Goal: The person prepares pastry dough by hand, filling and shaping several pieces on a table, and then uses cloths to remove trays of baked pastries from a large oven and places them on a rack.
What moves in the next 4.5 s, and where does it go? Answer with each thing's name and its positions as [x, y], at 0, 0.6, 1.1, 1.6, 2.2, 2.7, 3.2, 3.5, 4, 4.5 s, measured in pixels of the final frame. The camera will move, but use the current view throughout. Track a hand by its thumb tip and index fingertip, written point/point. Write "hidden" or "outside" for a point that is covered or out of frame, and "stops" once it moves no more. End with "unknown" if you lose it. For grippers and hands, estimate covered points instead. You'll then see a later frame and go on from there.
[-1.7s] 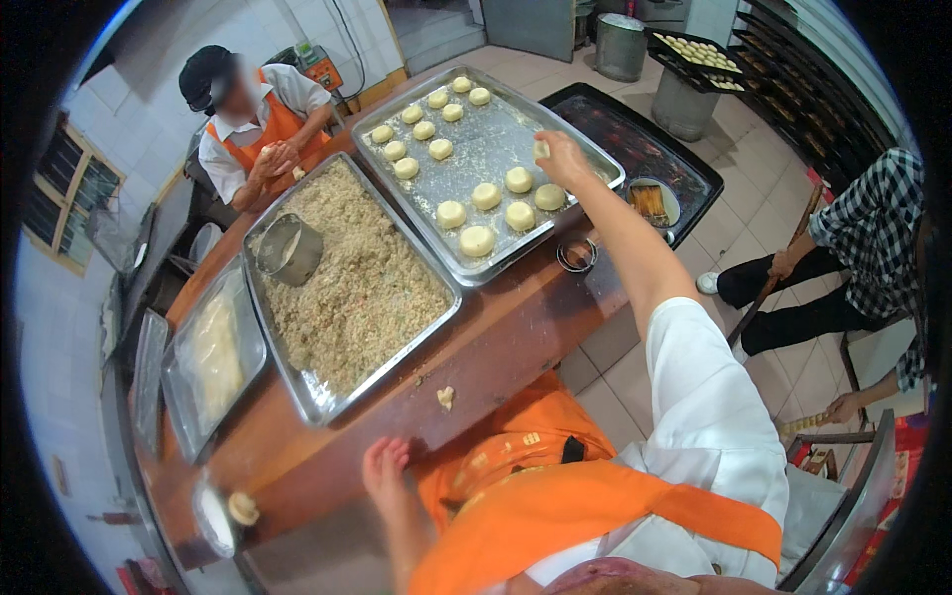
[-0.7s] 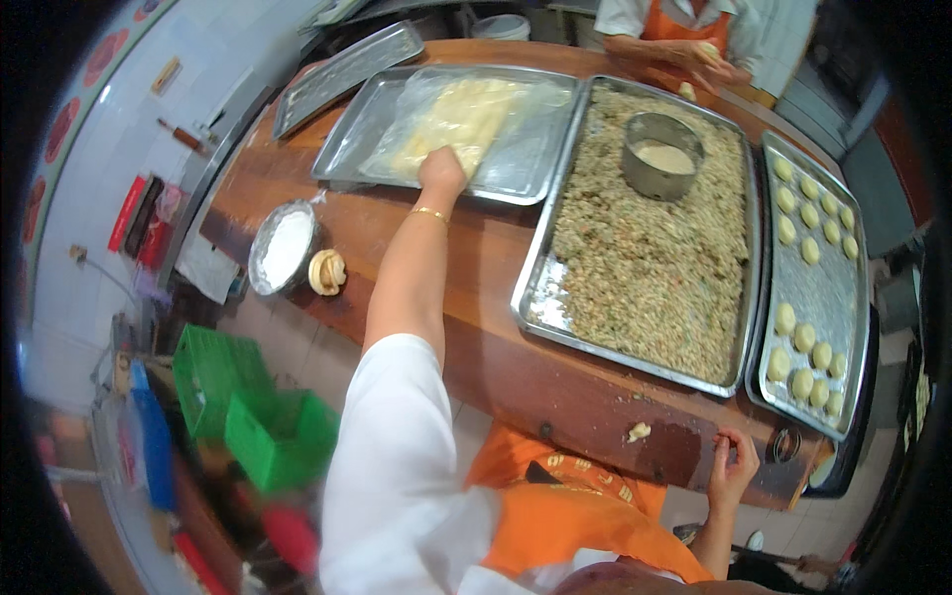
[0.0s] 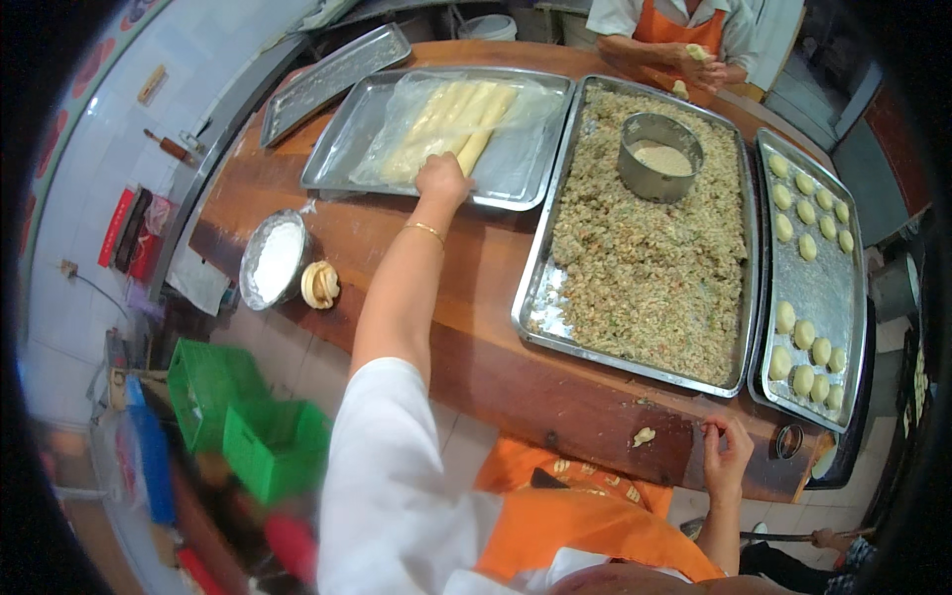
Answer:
long dough strip: [480, 137] [494, 172] [495, 45] [415, 204] [524, 393] [546, 392] [524, 385] [525, 395] [522, 402] [540, 398]
left hand: [469, 181]/[451, 168] [496, 154]/[484, 160] [442, 18]/[468, 23] [179, 16]/outside [607, 416]/[606, 367] [442, 407]/[437, 389] [448, 339]/[445, 313] [606, 438]/[624, 408] [574, 424]/[588, 402] [599, 410]/[598, 397]
right hand: [714, 428]/[711, 423] [703, 437]/[699, 433] [689, 433]/[685, 427] [559, 396]/[553, 352] [659, 389]/[643, 379] [663, 388]/[651, 376] [626, 425]/[632, 406] [631, 433]/[640, 409] [652, 443]/[660, 429] [708, 440]/[712, 426]

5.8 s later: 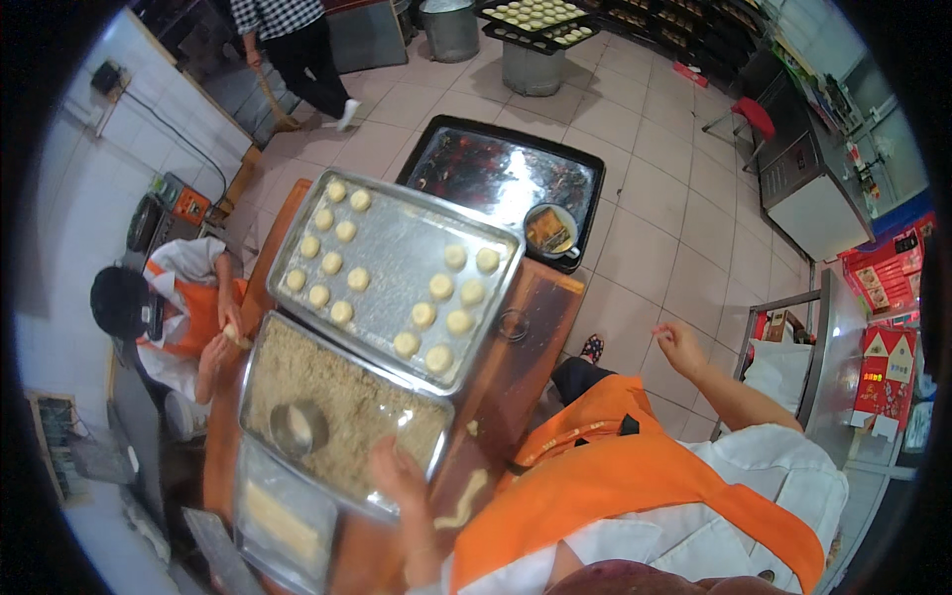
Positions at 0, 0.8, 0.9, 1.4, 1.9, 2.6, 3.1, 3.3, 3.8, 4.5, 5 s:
left hand: [394, 452]/[389, 442] [601, 167]/[601, 160] [605, 134]/[606, 128] outside outside outside outside outside outside outside outside
right hand: [657, 346]/[652, 341] [707, 187]/[703, 187] [731, 208]/[729, 212] [781, 176]/[780, 182] [733, 89]/[734, 94] [700, 47]/[702, 51] outside outside outside outside outside

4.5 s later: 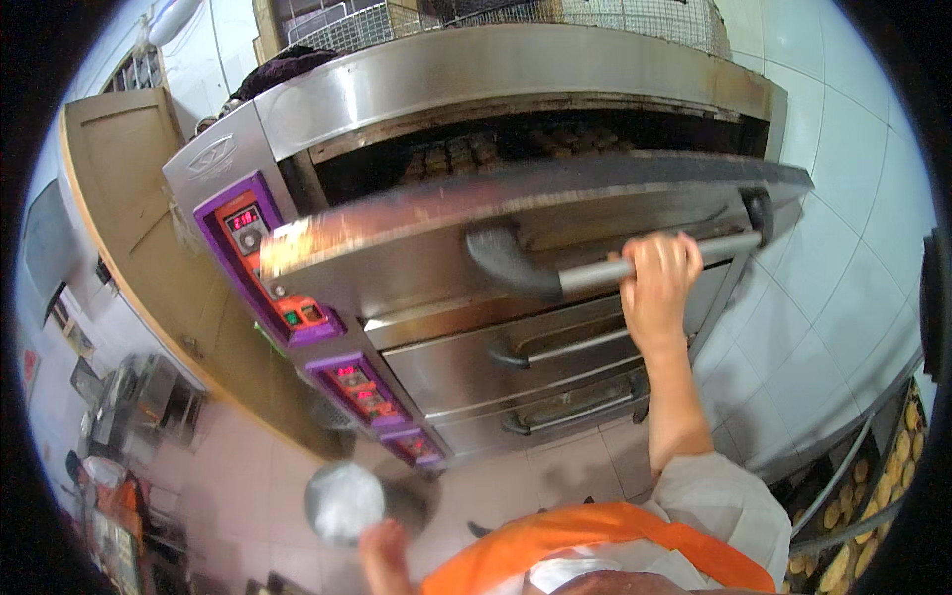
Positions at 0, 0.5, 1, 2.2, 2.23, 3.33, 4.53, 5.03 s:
steel oven door: [558, 231] [563, 294] [566, 292] [562, 315] stops
dark purple cloth: [283, 71] [283, 71] [283, 71] [298, 65] [298, 67] [320, 442] [337, 525] [340, 512]
dark purple cloth: hidden hidden hidden hidden hidden [286, 358] [546, 235] [514, 220]
black tray of baked pastries: [454, 158] [454, 158] [454, 158] [454, 158] [454, 158] [454, 158] [454, 158] [438, 182]
left hand: [374, 530]/[374, 530] [381, 501]/[382, 505] [372, 507]/[367, 513] [273, 84]/[277, 45] [277, 80]/[280, 48] [220, 404]/[246, 384] [298, 532]/[311, 512] [301, 518]/[315, 499]
right hand: [627, 263]/[631, 256] [630, 320]/[634, 324] [629, 321]/[632, 318] [616, 393]/[614, 372] [616, 392]/[614, 371] [505, 559]/[488, 482] [537, 226]/[544, 224] [487, 203]/[509, 187]

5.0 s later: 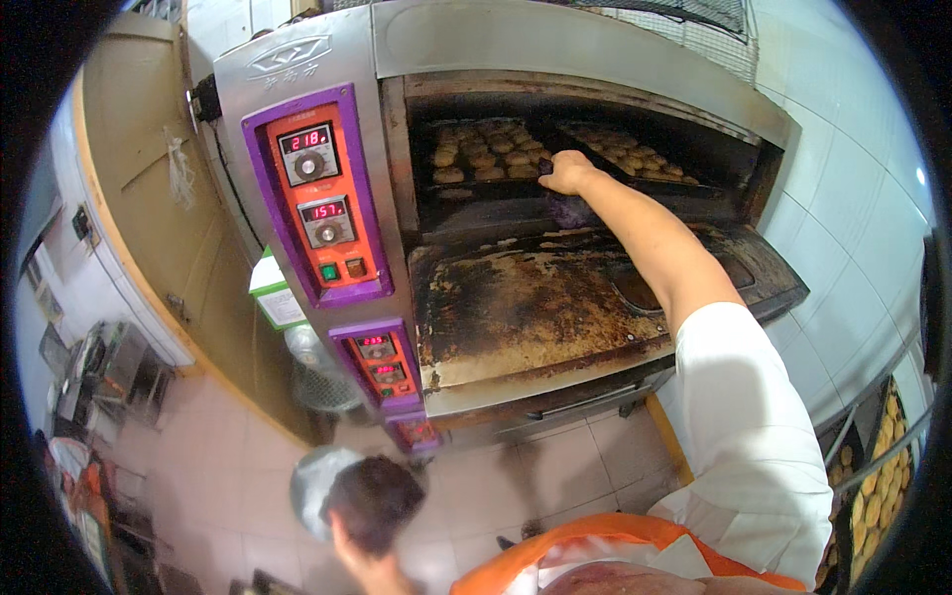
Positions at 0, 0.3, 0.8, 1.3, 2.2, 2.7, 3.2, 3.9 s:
dark purple cloth: [372, 501] [342, 473] [337, 426] [318, 353] [403, 330] [362, 395] [327, 399] outside
dark purple cloth: [562, 201] [579, 205] [636, 302] [811, 297] [707, 323] [734, 419] [713, 426] outside
black tray of baked pastries: [488, 153] [499, 157] [545, 235] [562, 274] [558, 269] [585, 342] [568, 354] [602, 582]
left hand: [328, 512]/[341, 487] [308, 485]/[321, 462] [299, 431]/[323, 402] [291, 344]/[305, 310] [410, 335]/[421, 328] [355, 399]/[368, 390] [329, 395]/[342, 384] outside/[313, 587]
right hand: [541, 180]/[559, 170] [568, 193]/[570, 172] [647, 316]/[636, 281] [830, 267]/[829, 252] [708, 314]/[716, 294] [755, 382]/[719, 379] [719, 419]/[699, 416] outside/[731, 579]

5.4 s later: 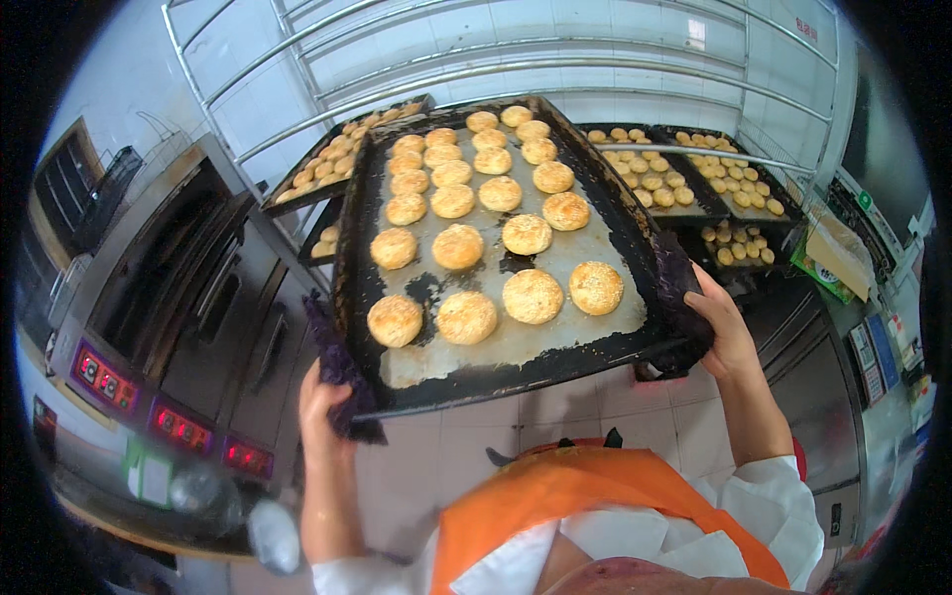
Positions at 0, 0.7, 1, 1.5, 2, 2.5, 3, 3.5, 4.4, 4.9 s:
dark purple cloth: [339, 372] [312, 304] [293, 291] [303, 222] [432, 404] [484, 473] [377, 555] [208, 558] [163, 588] [162, 586]
dark purple cloth: [677, 305] [645, 315] [654, 284] [632, 232] [644, 225] [689, 238] [492, 460] [228, 463] [88, 261] [97, 297]
black tray of baked pastries: [483, 238] [473, 211] [473, 203] [473, 182] [480, 179] [485, 159] stops
black tray of baked pastries: [240, 187] [240, 187] [240, 187] [240, 187] [240, 187] [240, 187] [240, 187] [240, 187] [240, 187] [89, 277]
left hand: [339, 389]/[343, 345] [316, 327]/[313, 306] [296, 329]/[277, 303] [312, 260]/[296, 247] [412, 411]/[404, 370] [423, 478]/[459, 437] [299, 586]/[331, 539] [193, 571]/[188, 547] outside outside/[151, 591]
right hand: [690, 295]/[668, 253] [663, 292]/[661, 267] [675, 257]/[664, 235] [635, 205]/[635, 195] [652, 200]/[650, 186] [718, 221]/[701, 206] [528, 421]/[485, 415] [232, 434]/[214, 440] [86, 257]/[92, 249] [95, 294]/[101, 291]

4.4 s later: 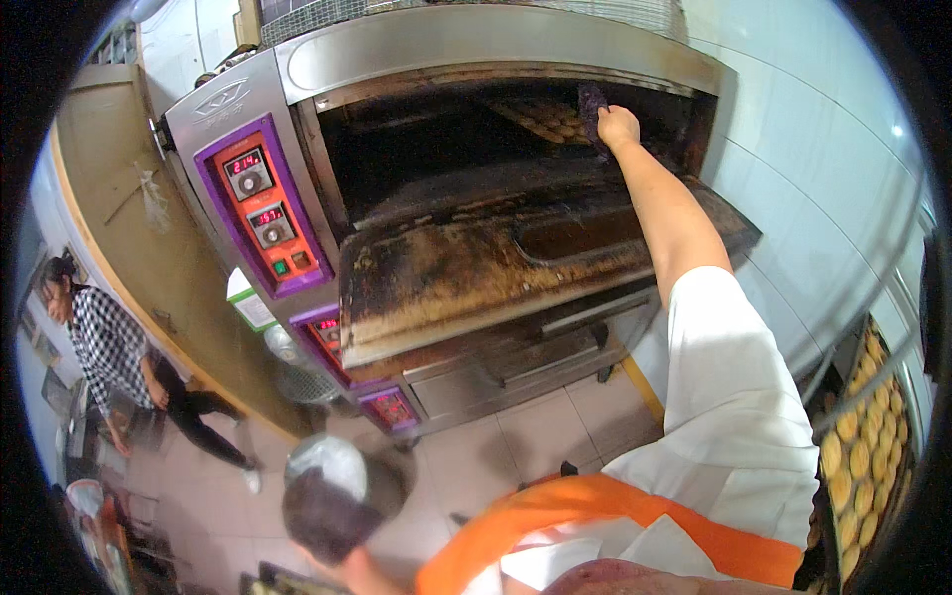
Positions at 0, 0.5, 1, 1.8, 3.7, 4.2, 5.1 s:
dark purple cloth: [330, 510] [330, 507] [325, 459] [286, 412] [445, 344] [417, 329] outside
dark purple cloth: [592, 116] [558, 154] [535, 180] [627, 219] [724, 304] [714, 324] [709, 578]
black tray of baked pastries: [550, 122] [563, 122] [560, 142] [543, 208] [567, 258] [563, 249] [553, 533]
left hand: [299, 526]/[298, 500] [301, 507]/[301, 484] [268, 479]/[294, 450] [241, 421]/[252, 385] [435, 355]/[433, 360] [421, 340]/[435, 333] outside
right hand: [597, 110]/[607, 111] [559, 149]/[569, 154] [539, 178]/[556, 172] [670, 182]/[652, 187] [731, 294]/[722, 301] [721, 322]/[716, 303] [710, 581]/[712, 568]

